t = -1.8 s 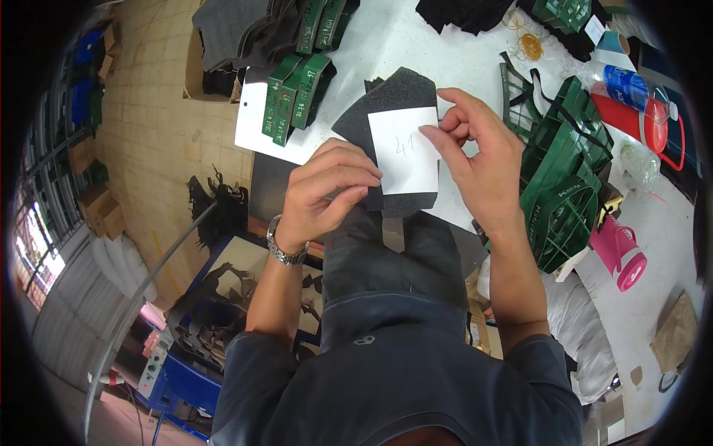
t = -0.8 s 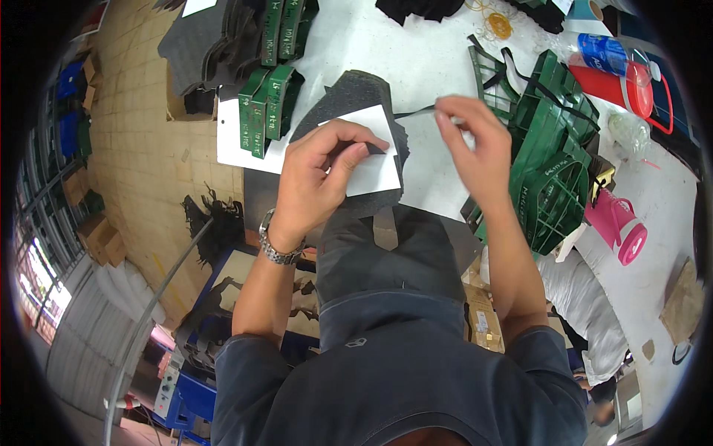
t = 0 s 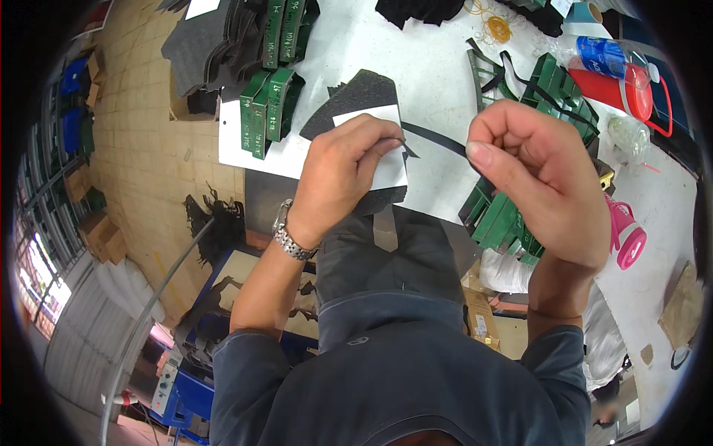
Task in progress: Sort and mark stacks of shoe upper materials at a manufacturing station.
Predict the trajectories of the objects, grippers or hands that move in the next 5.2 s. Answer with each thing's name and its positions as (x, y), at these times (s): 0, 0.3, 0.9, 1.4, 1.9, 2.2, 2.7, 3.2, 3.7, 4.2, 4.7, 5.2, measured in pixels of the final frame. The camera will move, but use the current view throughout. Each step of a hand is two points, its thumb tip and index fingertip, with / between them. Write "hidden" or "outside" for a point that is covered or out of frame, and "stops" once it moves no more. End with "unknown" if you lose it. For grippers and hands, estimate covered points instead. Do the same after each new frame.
white paper label marked 41: (379, 145) (379, 145) (379, 145) (379, 145) (379, 145) (379, 145) (379, 145) (379, 145) (379, 145) (388, 140) (418, 127) (389, 140)
black fabric tie strip: (432, 136) (419, 140) (397, 148) (373, 145) (398, 119) (397, 121) (398, 129) (397, 150) (388, 156) (395, 149) (407, 137) (405, 140)
stack of speckled dark gray shoe uppers: (359, 117) (359, 117) (359, 117) (359, 117) (359, 117) (359, 117) (359, 117) (359, 117) (359, 117) (379, 134) (397, 130) (388, 135)
stack of dark gray shoe uppers with notched edges: hidden hidden hidden hidden hidden hidden hidden hidden hidden hidden (350, 120) (441, 98)
left hand: (391, 144)/(394, 136) (389, 147)/(391, 125) (371, 150)/(387, 140) (389, 152)/(395, 134) (395, 140)/(384, 141) (395, 143)/(382, 148) (394, 146)/(382, 152) (378, 159)/(370, 166) (350, 175)/(338, 180) (365, 168)/(373, 157) (312, 152)/(326, 169) (369, 167)/(369, 164)
right hand: (469, 153)/(472, 160) (390, 175)/(393, 172) (414, 138)/(400, 125) (392, 123)/(383, 102) (410, 123)/(386, 91) (407, 166)/(410, 142) (413, 157)/(415, 146) (440, 149)/(442, 144) (457, 153)/(461, 155) (440, 113)/(439, 124) (472, 109)/(477, 120) (443, 126)/(446, 133)

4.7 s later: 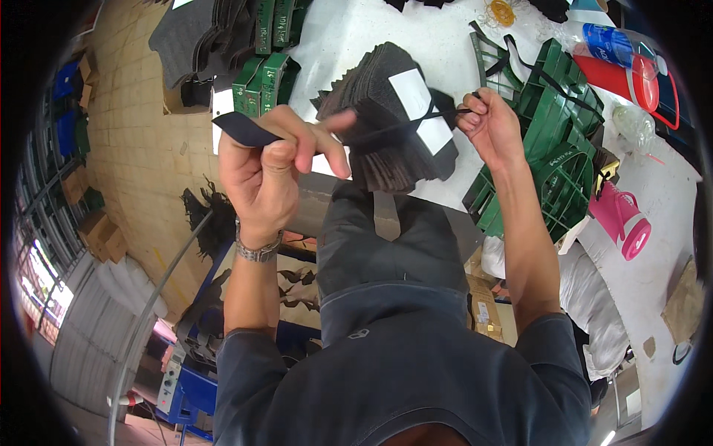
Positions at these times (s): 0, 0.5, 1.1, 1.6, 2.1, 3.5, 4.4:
white paper label marked 41: (421, 111) (388, 127) (361, 152) (362, 148) (355, 151) hidden (320, 143)
black fabric tie strip: (410, 123) (406, 126) (389, 136) (391, 139) (393, 135) (379, 140) (363, 142)
stack of speckled dark gray shoe uppers: (399, 115) (390, 120) (368, 125) (363, 124) (358, 123) (345, 138) (340, 134)
stack of dark gray shoe uppers with notched edges: (348, 106) (444, 82) (432, 95) (430, 94) (428, 98) (411, 122) (413, 112)
left hand: (308, 141)/(324, 159) (369, 155)/(368, 151) (360, 176)/(361, 173) (365, 167)/(362, 168) (351, 162)/(355, 160) (322, 158)/(331, 146) (317, 152)/(315, 144)
right hand: (476, 94)/(481, 105) (446, 111)/(449, 119) (394, 162)/(396, 161) (396, 159)/(396, 160) (384, 180)/(389, 171) (423, 117)/(442, 104) (365, 148)/(378, 123)

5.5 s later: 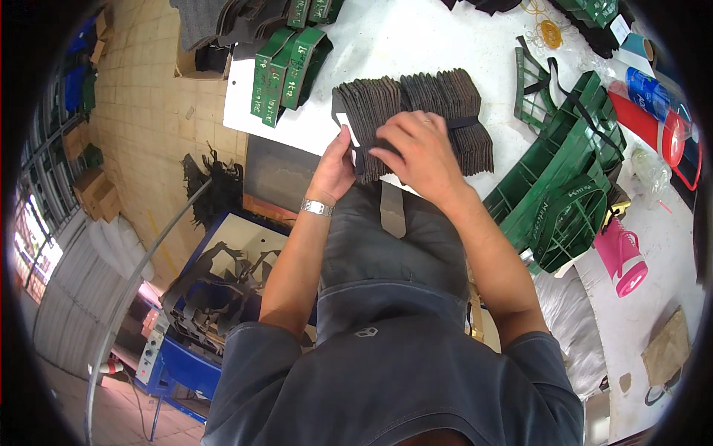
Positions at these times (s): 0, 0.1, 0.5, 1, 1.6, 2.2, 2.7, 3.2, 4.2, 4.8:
white paper label marked 41: (348, 132) (346, 132) (346, 128) (342, 136) (409, 123) (393, 124) (391, 133) (418, 139) (420, 134) (447, 129)
black fabric tie strip: (373, 146) (384, 142) (402, 136) (402, 138) (418, 133) (404, 137) (402, 146) (408, 146) (410, 141) (437, 142)
stack of speckled dark gray shoe uppers: (369, 123) (368, 126) (371, 125) (366, 126) (398, 109) (389, 110) (388, 118) (407, 123) (409, 120) (438, 114)
left hand: (342, 126)/(367, 126) (342, 126)/(367, 126) (340, 119)/(368, 119) (332, 120)/(364, 118) (412, 128)/(374, 92) (386, 129)/(388, 116) (375, 136)/(381, 120) (394, 127)/(399, 117) (384, 117)/(352, 75) (420, 125)/(388, 81)
right hand: (383, 150)/(389, 132) (415, 130)/(432, 112) (451, 126)/(472, 120) (450, 124)/(472, 115) (460, 114)/(455, 107) (448, 91)/(408, 86) (471, 106)/(441, 87) (416, 151)/(433, 83) (452, 158)/(449, 144) (460, 158)/(454, 140)

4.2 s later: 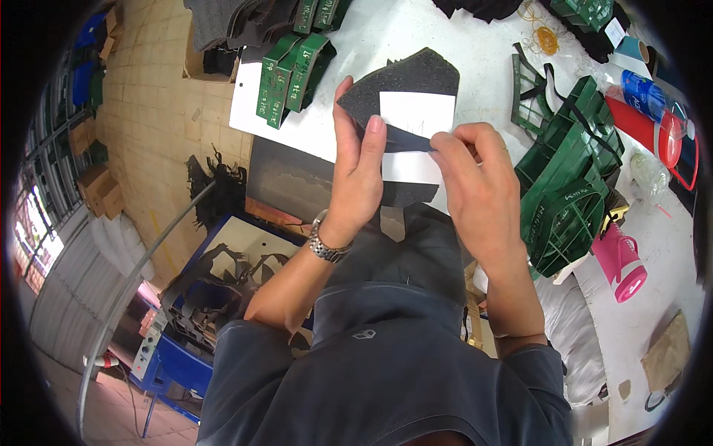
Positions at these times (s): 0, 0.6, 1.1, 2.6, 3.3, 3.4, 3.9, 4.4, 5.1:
white paper label marked 41: (416, 134) (442, 130) (493, 147) (496, 149) (443, 122) (441, 122) (463, 139) (460, 156) (407, 42)
black fabric tie strip: (407, 140) (433, 141) (484, 155) (389, 139) hidden hidden hidden hidden (406, 154)
stack of speckled dark gray shoe uppers: (405, 120) (434, 116) (484, 134) (488, 137) (453, 114) (451, 116) (475, 129) (472, 127) (400, 36)
stack of dark gray shoe uppers with notched edges: hidden hidden hidden hidden (494, 166) (494, 166) (494, 166) (494, 166) (454, 139)
left hand: (382, 117)/(353, 79) (416, 126)/(387, 85) (466, 148)/(422, 90) (358, 119)/(370, 122) (425, 112)/(424, 108) (418, 109)/(423, 107) (406, 117)/(413, 107) (384, 132)/(395, 138) (403, 38)/(372, 32)
right hand: (446, 158)/(444, 143) (455, 158)/(449, 140) (501, 176)/(515, 163) (503, 156)/(510, 153) (553, 136)/(498, 124) (543, 125)/(488, 121) (546, 126)/(490, 134) (477, 183)/(508, 102) (466, 156)/(494, 123)

